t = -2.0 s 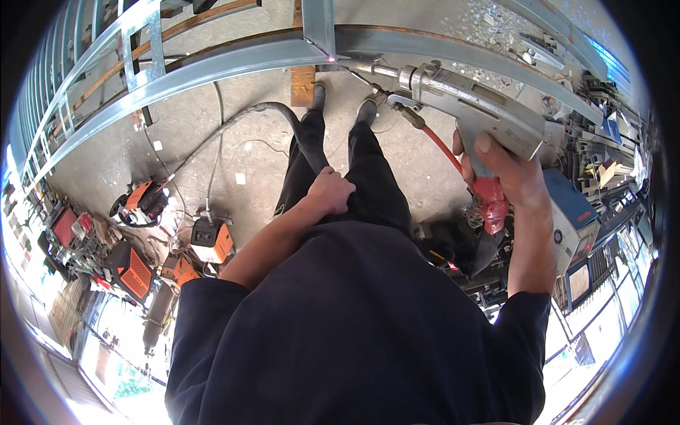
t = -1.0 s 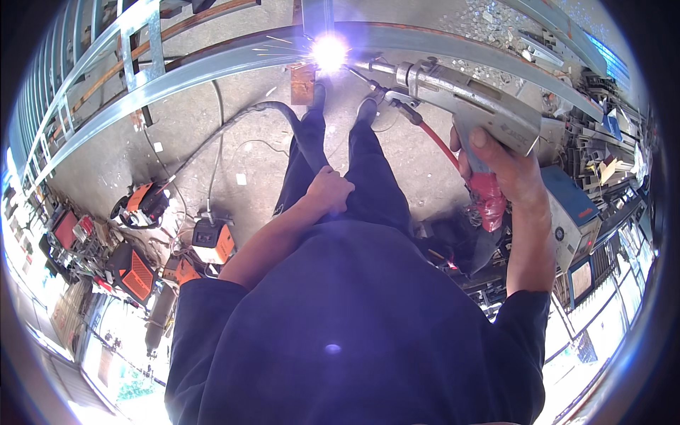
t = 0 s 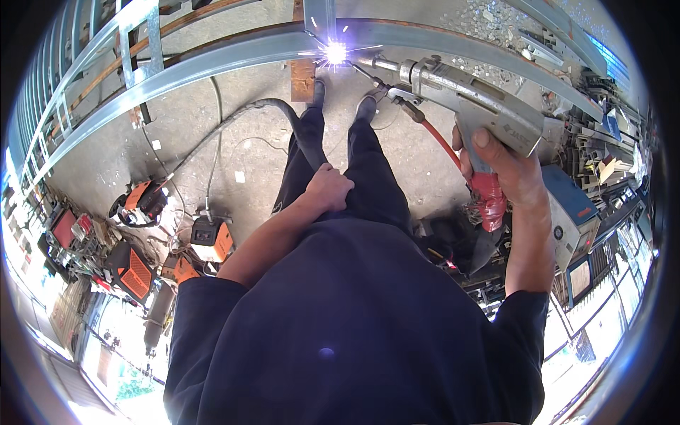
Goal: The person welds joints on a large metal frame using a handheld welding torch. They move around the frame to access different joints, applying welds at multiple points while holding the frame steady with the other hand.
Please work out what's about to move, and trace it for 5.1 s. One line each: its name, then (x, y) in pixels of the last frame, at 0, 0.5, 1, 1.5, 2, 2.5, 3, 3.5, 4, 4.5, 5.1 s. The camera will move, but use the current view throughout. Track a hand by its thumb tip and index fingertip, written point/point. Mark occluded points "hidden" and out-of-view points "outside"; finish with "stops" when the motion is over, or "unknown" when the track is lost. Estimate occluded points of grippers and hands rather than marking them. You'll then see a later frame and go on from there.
silver handheld welding torch with red-taped grip: (477, 107) (479, 109) (479, 110) (478, 108) (479, 107) (477, 107) (478, 109) (558, 105) hidden hidden hidden
black sleeved torch cable: (309, 148) (310, 148) (310, 148) (310, 148) (311, 148) (311, 148) (312, 148) (299, 144) (315, 227) (179, 106) (86, 210)
left hand: (338, 201)/(344, 193) (338, 201)/(344, 193) (338, 202)/(345, 192) (340, 201)/(345, 193) (340, 201)/(346, 192) (340, 201)/(346, 193) (340, 201)/(346, 194) (337, 191)/(343, 181) (215, 189)/(205, 179) (105, 284)/(122, 279) (54, 313)/(64, 303)
right hand: (478, 130)/(460, 124) (476, 135)/(464, 126) (477, 136)/(464, 125) (474, 134)/(463, 124) (473, 134)/(465, 128) (470, 134)/(462, 131) (475, 138)/(464, 113) (563, 140)/(538, 100) unknown

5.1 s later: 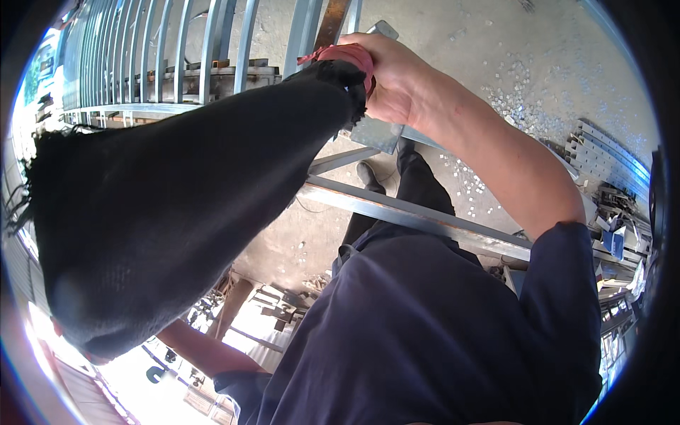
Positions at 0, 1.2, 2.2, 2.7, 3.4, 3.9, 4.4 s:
silver handheld welding torch with red-taped grip: (367, 45) (370, 49) (366, 48) (362, 46) (376, 57) (183, 26) (190, 131)
black sleeved torch cable: (149, 228) (144, 241) (145, 250) (144, 253) (183, 243) (295, 250) (325, 229)
left hand: (116, 270)/(125, 267) (139, 269)/(145, 266) (149, 269)/(152, 265) (154, 268)/(156, 262) (165, 258)/(164, 251) (249, 233)/(241, 229) (313, 231)/(316, 221)
right hand: (343, 41)/(323, 53) (347, 51)/(325, 61) (338, 51)/(318, 61) (330, 50)/(311, 61) (355, 44)/(325, 70) (189, 56)/(202, 47) (204, 142)/(180, 120)

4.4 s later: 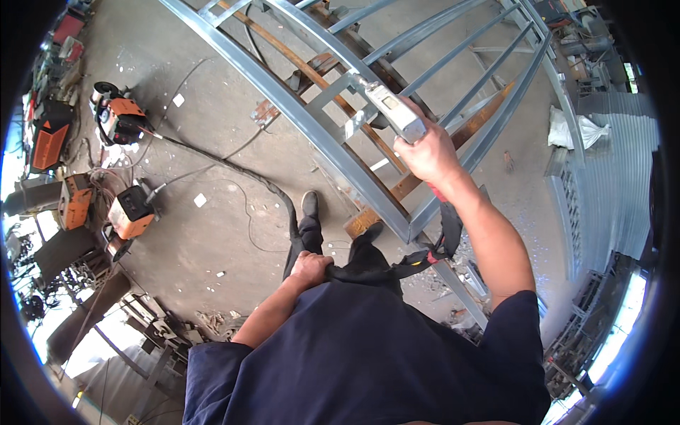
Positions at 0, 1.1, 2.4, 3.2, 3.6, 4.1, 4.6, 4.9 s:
silver handheld welding torch with red-taped grip: (395, 112) (379, 114) (414, 156) (404, 152) (407, 156) (418, 157) (417, 161) (414, 161)
black sleeved torch cable: (340, 274) (326, 259) (315, 262) (312, 258) (312, 257) (293, 228) stops
left hand: (325, 272)/(330, 264) (315, 256)/(321, 255) (320, 258)/(323, 259) (316, 255)/(322, 255) stops
right hand: (398, 134)/(402, 95) (380, 138)/(384, 95) (416, 180)/(421, 139) (403, 174)/(411, 134) (405, 179)/(413, 136) (414, 184)/(425, 142) stops

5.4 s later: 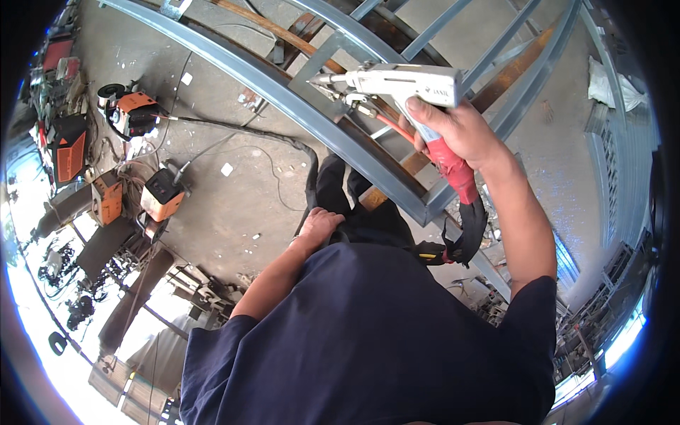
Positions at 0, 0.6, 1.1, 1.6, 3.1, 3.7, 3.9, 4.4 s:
silver handheld welding torch with red-taped grip: (409, 88) (385, 80) (384, 78) (389, 82) (429, 129) (432, 130) (433, 131) (432, 141)
right hand: (410, 101)/(395, 93) (383, 89)/(371, 83) (380, 88)/(368, 80) (386, 90)/(374, 90) (429, 145)/(418, 134) (431, 146)/(420, 130) (432, 148)/(420, 130) (432, 163)/(421, 143)

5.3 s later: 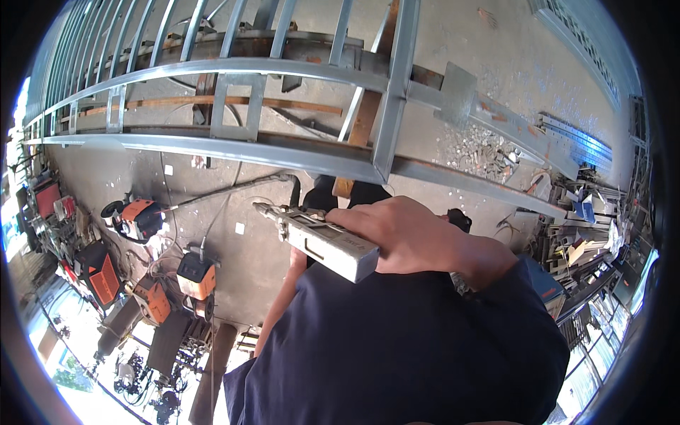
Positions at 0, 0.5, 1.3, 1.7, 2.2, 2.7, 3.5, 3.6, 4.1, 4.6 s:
silver handheld welding torch with red-taped grip: (327, 244) (285, 310) (295, 306) (447, 227) (456, 211) stops
black sleeved torch cable: (295, 193) (288, 219) (277, 250) (304, 239) (313, 239) stops
left hand: (319, 238)/(325, 228) (310, 267)/(312, 256) (299, 280)/(299, 268) (328, 277)/(334, 265) (340, 280)/(346, 265) stops
right hand: (356, 255)/(332, 220) (312, 312)/(289, 290) (299, 326)/(292, 289) (436, 247)/(441, 229) (448, 231)/(444, 214) (445, 233)/(442, 216) stops

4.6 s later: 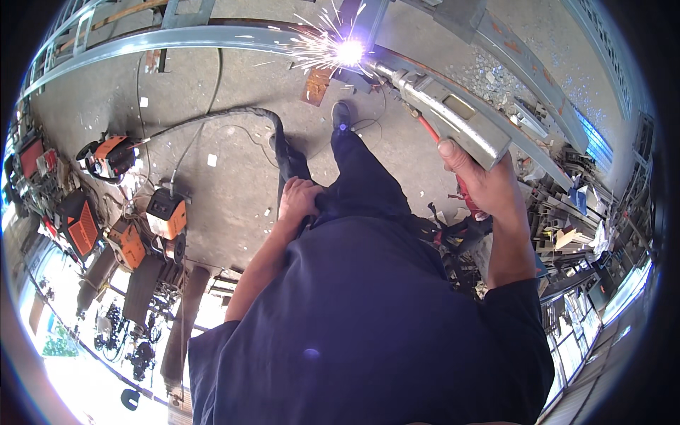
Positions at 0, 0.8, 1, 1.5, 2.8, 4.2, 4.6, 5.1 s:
silver handheld welding torch with red-taped grip: (458, 120) (463, 120) (463, 121) (463, 123) (438, 128) (45, 68) hidden (32, 108)
black sleeved torch cable: (284, 163) (284, 162) (284, 163) (284, 162) (263, 161) (98, 269) (78, 204) (54, 150)
left hand: (313, 215)/(320, 194) (313, 214)/(321, 194) (314, 214)/(321, 194) (314, 214)/(321, 194) (294, 209)/(295, 189) (71, 272)/(71, 270) (73, 213)/(72, 210) (53, 162)/(58, 159)
right hand: (440, 147)/(442, 128) (447, 145)/(449, 130) (447, 146)/(449, 131) (446, 150)/(447, 131) (429, 161)/(435, 139) (44, 74)/(49, 76) unknown

